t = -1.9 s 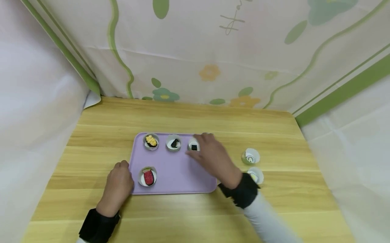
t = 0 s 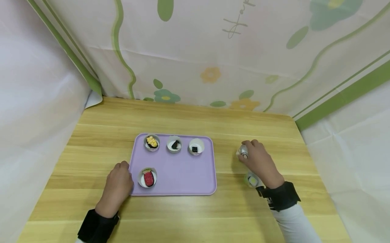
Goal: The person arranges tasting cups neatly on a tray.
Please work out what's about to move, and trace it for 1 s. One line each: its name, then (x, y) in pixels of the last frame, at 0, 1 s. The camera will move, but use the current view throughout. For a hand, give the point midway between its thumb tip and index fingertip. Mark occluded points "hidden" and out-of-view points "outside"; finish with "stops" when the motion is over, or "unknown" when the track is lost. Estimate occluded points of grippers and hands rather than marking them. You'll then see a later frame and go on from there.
tasting cup with white swirl sushi roll: (244, 152) (193, 161)
right hand: (242, 152) (188, 159)

